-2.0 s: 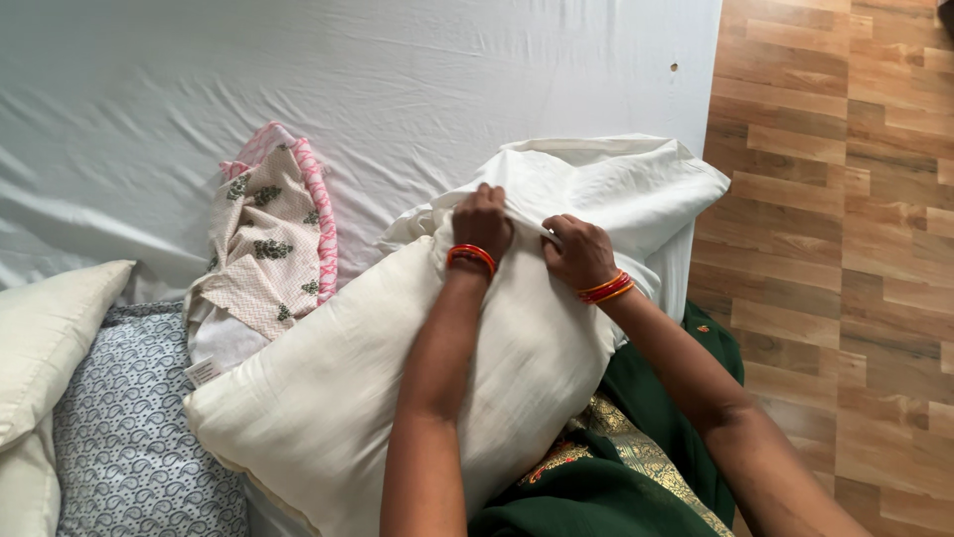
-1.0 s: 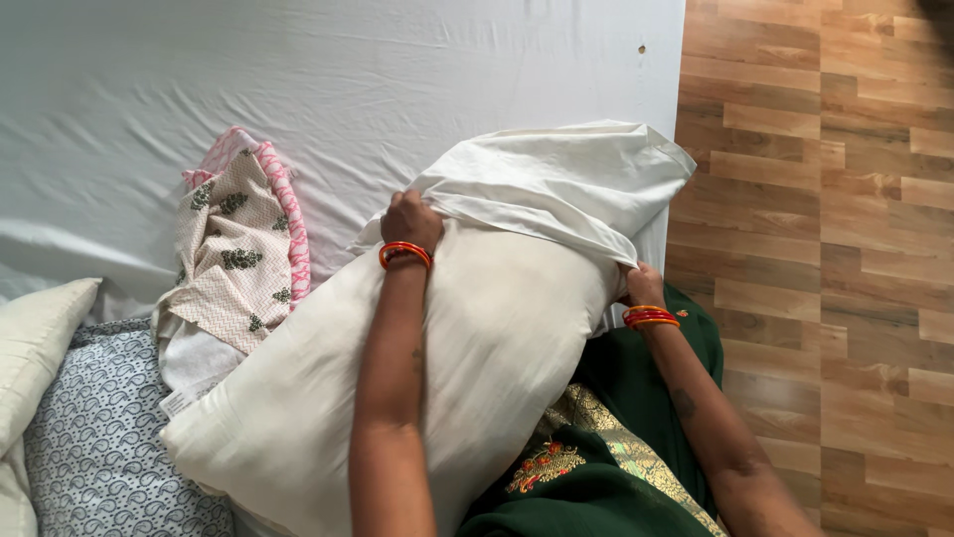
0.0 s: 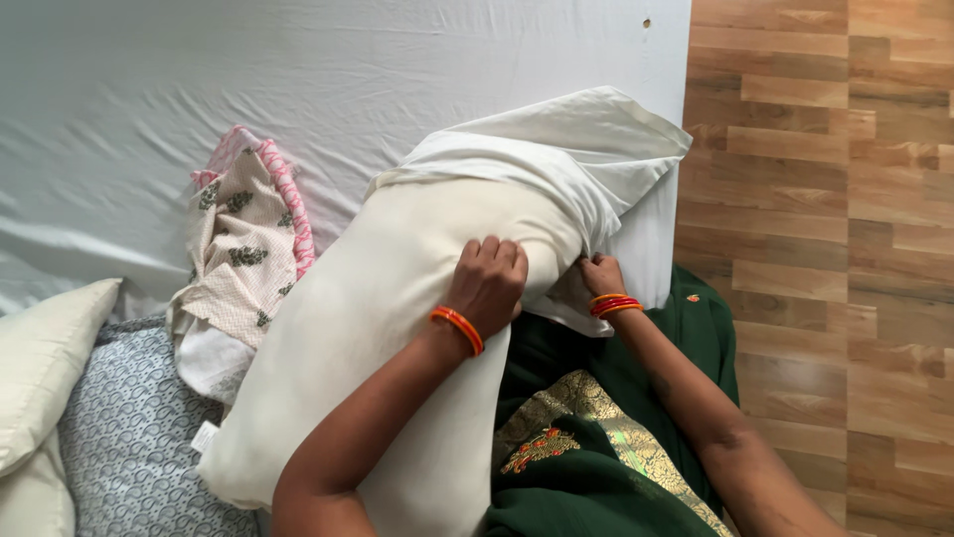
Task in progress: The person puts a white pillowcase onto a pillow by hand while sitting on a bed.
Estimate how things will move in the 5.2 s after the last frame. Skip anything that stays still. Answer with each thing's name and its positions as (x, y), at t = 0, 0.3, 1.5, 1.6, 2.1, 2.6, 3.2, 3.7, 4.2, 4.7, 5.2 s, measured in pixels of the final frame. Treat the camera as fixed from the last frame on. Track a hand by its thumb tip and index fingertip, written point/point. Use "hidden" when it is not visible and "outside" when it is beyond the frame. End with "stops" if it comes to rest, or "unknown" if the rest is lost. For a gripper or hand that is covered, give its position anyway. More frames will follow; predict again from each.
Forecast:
cream pillow: (410, 336) (421, 311) (452, 312) (453, 317) (462, 327) (469, 321) (441, 303) (438, 305) (440, 305) (463, 313) (451, 318)
white pillowcase: (559, 152) (604, 151) (546, 142) (544, 136) (563, 159) (548, 145) (508, 136) (517, 137) (518, 147) (540, 150) (537, 168)
left hand: (507, 284)/(514, 249) (525, 222)/(533, 194) (461, 191)/(430, 198) (478, 196)/(447, 198) (515, 235)/(507, 215) (516, 224)/(503, 205) (418, 180)/(395, 175) (393, 169)/(400, 167) (390, 171)/(360, 155) (426, 191)/(426, 194) (345, 208)/(343, 211)
right hand: (580, 251)/(577, 259) (590, 215)/(581, 226) (627, 241)/(622, 231) (602, 195)/(608, 164) (507, 162)/(526, 150) (457, 220)/(452, 224) (565, 199)/(593, 172) (594, 224)/(600, 236) (601, 238)/(619, 233) (630, 216)/(615, 234) (582, 281)/(577, 290)

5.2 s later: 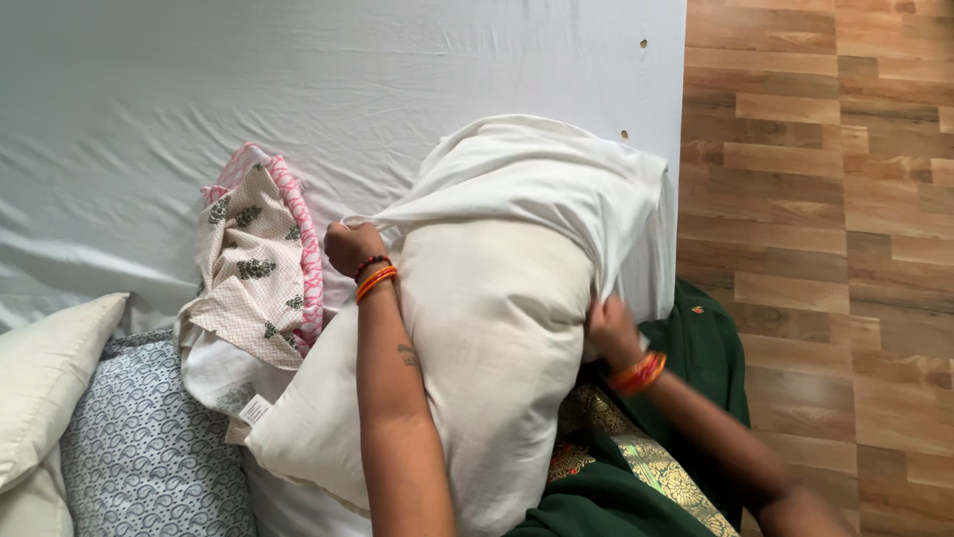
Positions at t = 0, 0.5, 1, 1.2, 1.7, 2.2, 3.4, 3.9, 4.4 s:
cream pillow: (462, 331) (465, 331) (461, 326) (464, 324) (465, 325) (464, 321) (598, 238) (571, 285) (555, 286)
white pillowcase: (544, 182) (540, 165) (551, 187) (548, 185) (547, 195) (533, 191) (569, 67) (542, 152) (537, 156)
left hand: (355, 224)/(353, 227) (490, 191)/(475, 159) (486, 195)/(487, 174) (504, 204)/(497, 170) (481, 197)/(483, 178) (446, 199)/(449, 199) (483, 159)/(471, 164) (450, 233)/(441, 231) (447, 229)/(449, 223)
right hand: (592, 292)/(586, 302) (626, 265)/(636, 259) (601, 303)/(605, 309) (614, 296)/(617, 303) (591, 317)/(600, 327) (644, 222)/(645, 219) (697, 150)/(697, 149) (660, 212)/(663, 210) (598, 242)/(625, 201)

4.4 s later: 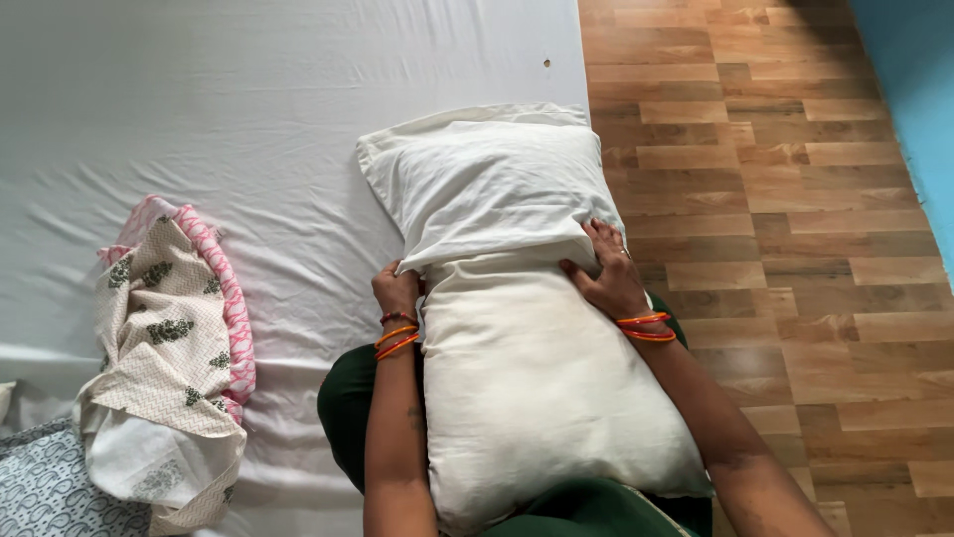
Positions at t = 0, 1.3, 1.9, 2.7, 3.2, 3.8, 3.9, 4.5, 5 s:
cream pillow: (529, 313) (546, 315) (543, 318) (553, 317) (553, 315) (553, 317) (554, 316) (560, 310) (561, 322)
white pillowcase: (495, 186) (523, 200) (522, 200) (531, 207) (518, 211) (523, 209) (518, 207) (520, 196) (531, 222)
left hand: (412, 268)/(414, 261) (439, 279)/(446, 277) (443, 264)/(443, 256) (490, 296)/(486, 307) (439, 270)/(435, 267) (487, 276)/(475, 295) (461, 273)/(459, 286) (481, 276)/(486, 252) (457, 311)/(470, 304)
right hand: (565, 265)/(587, 222) (480, 275)/(477, 269) (515, 274)/(508, 273) (532, 278)/(527, 268) (517, 317)/(516, 314) (575, 277)/(563, 240) (605, 269)/(599, 229) (665, 230)/(657, 237) (656, 315)/(654, 325)

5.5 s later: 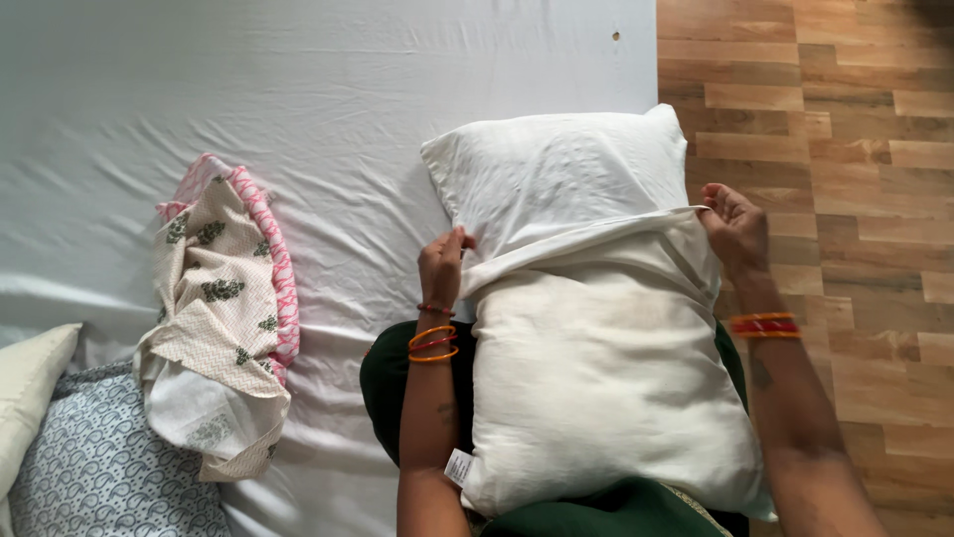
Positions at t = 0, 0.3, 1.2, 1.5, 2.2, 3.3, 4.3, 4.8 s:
cream pillow: (589, 306) (589, 303) (577, 294) (571, 296) (575, 322) (553, 299) (552, 296) (557, 302)
white pillowcase: (566, 191) (576, 189) (560, 174) (553, 177) (572, 217) (521, 184) (526, 191) (530, 201)
left hand: (458, 232)/(471, 244) (479, 237)/(457, 235) (462, 224)/(448, 218) (466, 230)/(445, 218) (451, 265)/(459, 264) (451, 255)/(466, 251) (439, 250)/(451, 246) (467, 274)/(471, 272)
right hand: (701, 211)/(701, 194) (697, 226)/(690, 225) (688, 229)/(675, 240) (672, 205)/(660, 224) (683, 299)/(682, 311) (560, 243)/(594, 186) (602, 240)/(602, 249) (600, 293)/(612, 297)

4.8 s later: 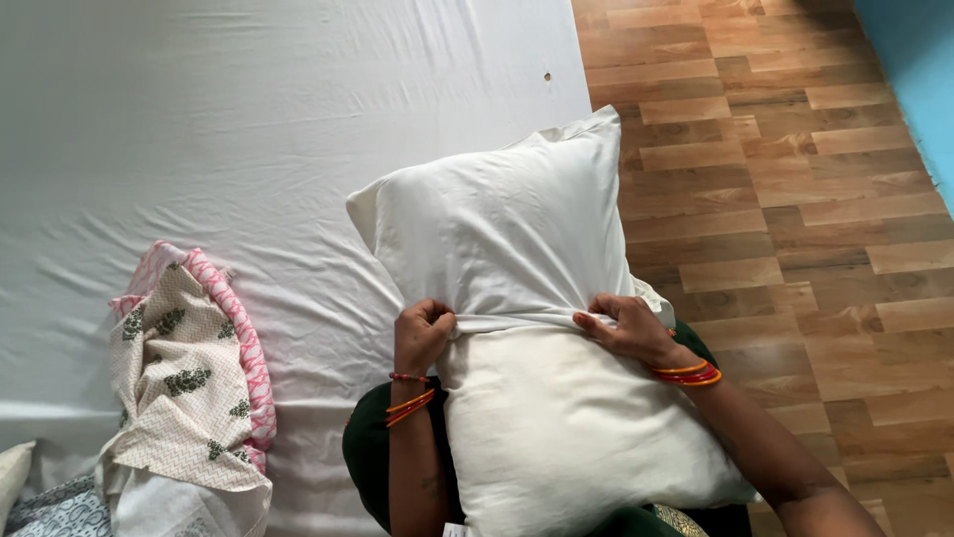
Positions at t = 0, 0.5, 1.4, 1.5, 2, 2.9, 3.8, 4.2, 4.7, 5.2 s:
cream pillow: (537, 331) (540, 329) (542, 328) (544, 324) (556, 333) (556, 329) (599, 341) (640, 316) (644, 263) (550, 330)
white pillowcase: (499, 236) (504, 231) (512, 227) (511, 223) (524, 232) (515, 206) (560, 243) (589, 190) (581, 120) (516, 221)
left hand: (446, 313)/(450, 311) (473, 314)/(474, 287) (424, 280)/(420, 276) (420, 278)/(420, 276) (459, 304)/(454, 289) (454, 280)/(464, 279) (556, 337)/(555, 331) (477, 313)/(475, 298) (534, 352)/(547, 352) (503, 485)/(502, 468)
right hand: (576, 318)/(590, 320) (559, 332)/(542, 316) (599, 323)/(584, 302) (585, 319)/(577, 291) (511, 320)/(490, 302) (562, 282)/(546, 272) (555, 353)/(576, 321) (665, 256)/(681, 250) (654, 123)/(665, 119) (472, 270)/(479, 242)

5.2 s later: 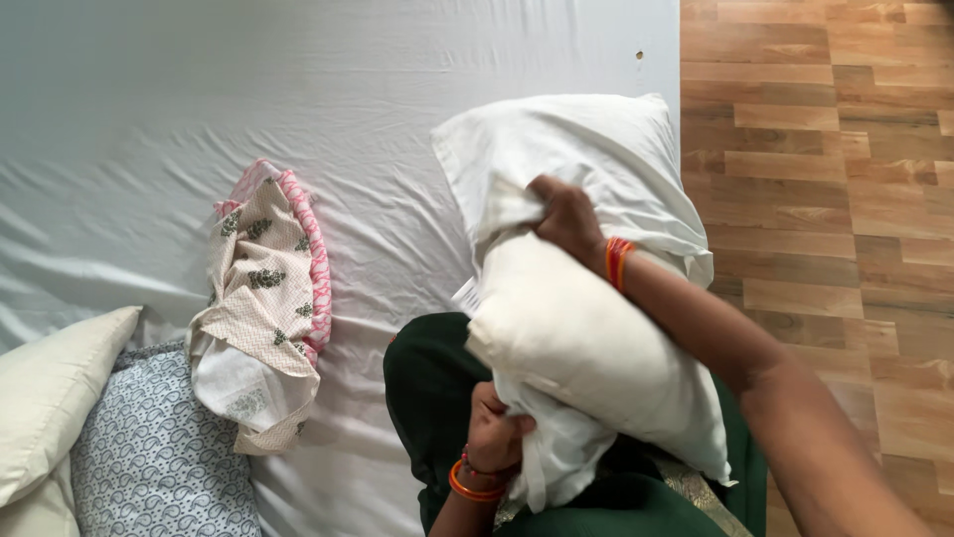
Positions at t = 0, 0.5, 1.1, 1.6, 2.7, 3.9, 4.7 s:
cream pillow: (589, 283) (591, 272) (581, 258) (567, 247) (572, 266) (567, 261) (556, 272)
white pillowcase: (574, 172) (585, 179) (571, 167) (564, 162) (567, 178) (563, 168) (555, 179)
left hand: (518, 418)/(520, 402) (529, 357)/(538, 355) (510, 371)/(507, 382) (453, 355)/(451, 372) (544, 440)/(530, 410) (481, 424)/(478, 417) (439, 437)/(446, 420)
right hand: (522, 216)/(533, 191) (565, 347)/(531, 279) (567, 341)/(533, 331) (517, 380)/(487, 342) (549, 441)/(538, 435) (546, 447)/(514, 415) (504, 464)/(459, 411)

